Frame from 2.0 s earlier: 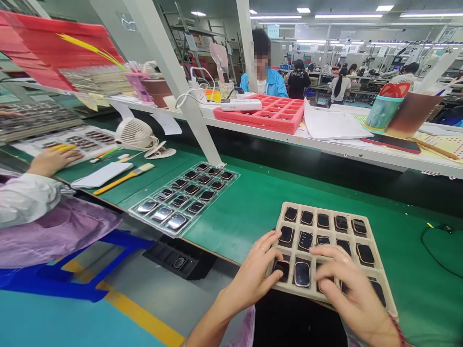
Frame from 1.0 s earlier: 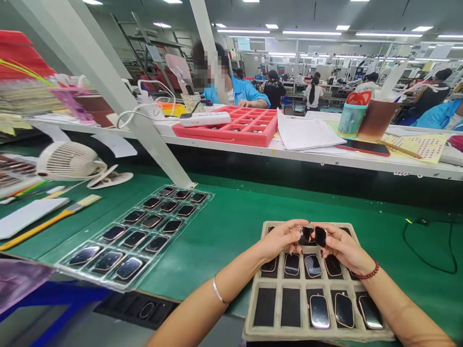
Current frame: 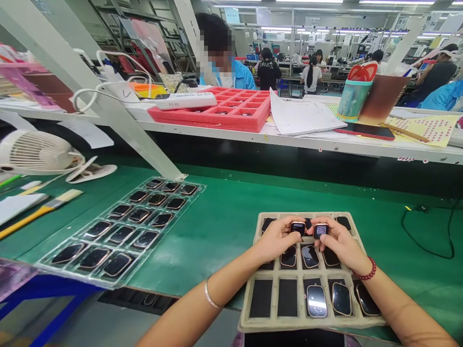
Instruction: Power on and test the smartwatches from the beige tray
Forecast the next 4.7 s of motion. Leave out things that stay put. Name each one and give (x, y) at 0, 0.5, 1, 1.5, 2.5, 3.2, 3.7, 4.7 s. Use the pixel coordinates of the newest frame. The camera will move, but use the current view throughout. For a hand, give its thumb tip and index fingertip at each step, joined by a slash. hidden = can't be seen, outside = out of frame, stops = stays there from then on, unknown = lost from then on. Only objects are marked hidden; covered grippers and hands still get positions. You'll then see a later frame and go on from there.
left hand: (305, 236)/(306, 223) (303, 232)/(306, 226) (303, 233)/(307, 226) (301, 231)/(305, 225) (300, 226)/(305, 223) (300, 237)/(304, 218) (303, 233)/(306, 226) (300, 235)/(304, 222)

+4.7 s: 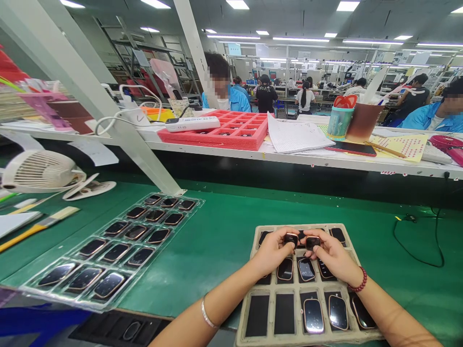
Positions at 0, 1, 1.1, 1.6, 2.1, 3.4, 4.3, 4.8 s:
right hand: (311, 249)/(304, 234) (311, 251)/(302, 236) (312, 248)/(304, 235) (313, 245)/(306, 231) (313, 250)/(306, 233) (313, 243)/(305, 236) (313, 245)/(308, 243) (312, 247)/(307, 237)

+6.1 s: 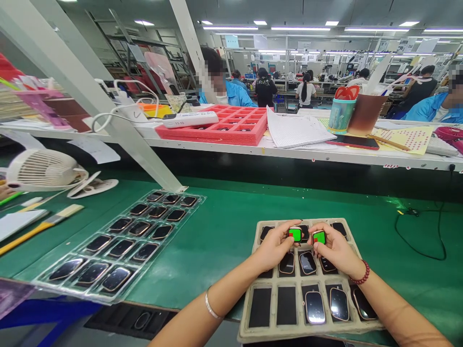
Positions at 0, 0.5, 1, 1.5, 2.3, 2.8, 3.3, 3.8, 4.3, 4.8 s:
left hand: (297, 240)/(302, 222) (296, 242)/(304, 225) (296, 240)/(299, 228) (295, 244)/(299, 226) (292, 225)/(298, 225) (300, 244)/(303, 227) (300, 244)/(304, 229) (300, 248)/(305, 230) (302, 247)/(304, 230) (302, 243)/(303, 232)
right hand: (314, 245)/(309, 234) (315, 243)/(310, 231) (314, 246)/(306, 226) (313, 242)/(307, 226) (325, 226)/(315, 224) (314, 246)/(308, 231) (314, 243)/(309, 230) (315, 242)/(309, 232) (314, 245)/(306, 235) (313, 244)/(306, 236)

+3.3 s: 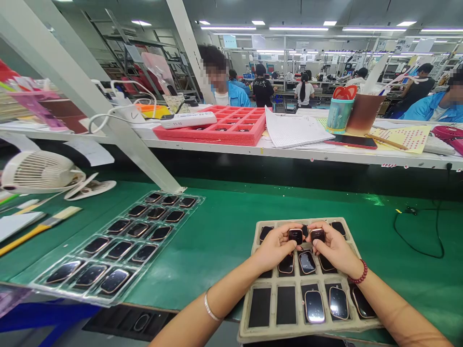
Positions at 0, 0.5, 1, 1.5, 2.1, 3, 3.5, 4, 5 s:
gold-rimmed smartwatch: (295, 236) (296, 237) (295, 237) (293, 238) (295, 237) (295, 272) (295, 345) (292, 281) (290, 289)
gold-rimmed smartwatch: (318, 236) (317, 237) (316, 239) (315, 240) (317, 241) (315, 237) outside outside (449, 316)
left hand: (299, 244)/(303, 228) (299, 248)/(304, 230) (301, 247)/(303, 230) (301, 242)/(302, 232) (298, 243)/(304, 228) outside outside/(315, 314) (305, 294)/(302, 263) unknown

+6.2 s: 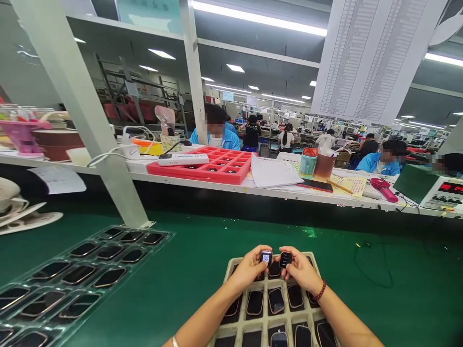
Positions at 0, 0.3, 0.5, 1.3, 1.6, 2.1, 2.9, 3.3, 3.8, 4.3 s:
gold-rimmed smartwatch: (265, 258) (271, 255) (271, 259) (272, 261) (271, 257) (267, 262) outside outside stops
gold-rimmed smartwatch: (286, 259) (285, 255) (283, 260) (283, 262) (285, 258) (286, 262) outside outside stops
gold-rimmed smartwatch: (279, 340) (279, 340) (279, 340) (279, 340) (279, 340) (279, 340) (279, 340) (279, 340) outside (272, 257)
gold-rimmed smartwatch: (302, 337) (302, 337) (302, 337) (302, 337) (302, 337) (302, 337) hidden hidden (306, 344) (285, 253)
left hand: (272, 263)/(272, 250) (270, 255)/(273, 243) (271, 258)/(275, 247) (272, 261)/(274, 251) (271, 257)/(274, 250) (269, 269)/(273, 256) (228, 334)/(236, 332) outside outside/(292, 336) (276, 257)/(279, 251)
right hand: (283, 267)/(280, 250) (288, 258)/(284, 244) (286, 263)/(281, 251) (285, 266)/(280, 253) (286, 262)/(281, 249) (283, 268)/(279, 254) (254, 345)/(248, 346) (280, 343)/(271, 333) outside/(305, 341) (288, 252)/(285, 246)

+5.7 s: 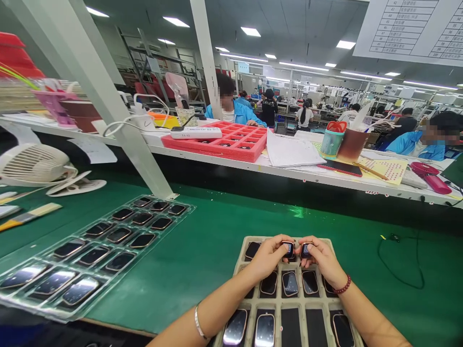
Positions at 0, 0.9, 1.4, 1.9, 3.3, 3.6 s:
left hand: (292, 247)/(296, 244) (289, 252)/(294, 245) (290, 252)/(294, 246) (288, 257)/(294, 246) (287, 257)/(295, 240) (290, 252)/(294, 247)
right hand: (306, 246)/(299, 243) (301, 250)/(298, 243) (301, 251)/(298, 245) (303, 257)/(299, 243) (304, 259)/(300, 242) (305, 253)/(299, 244)

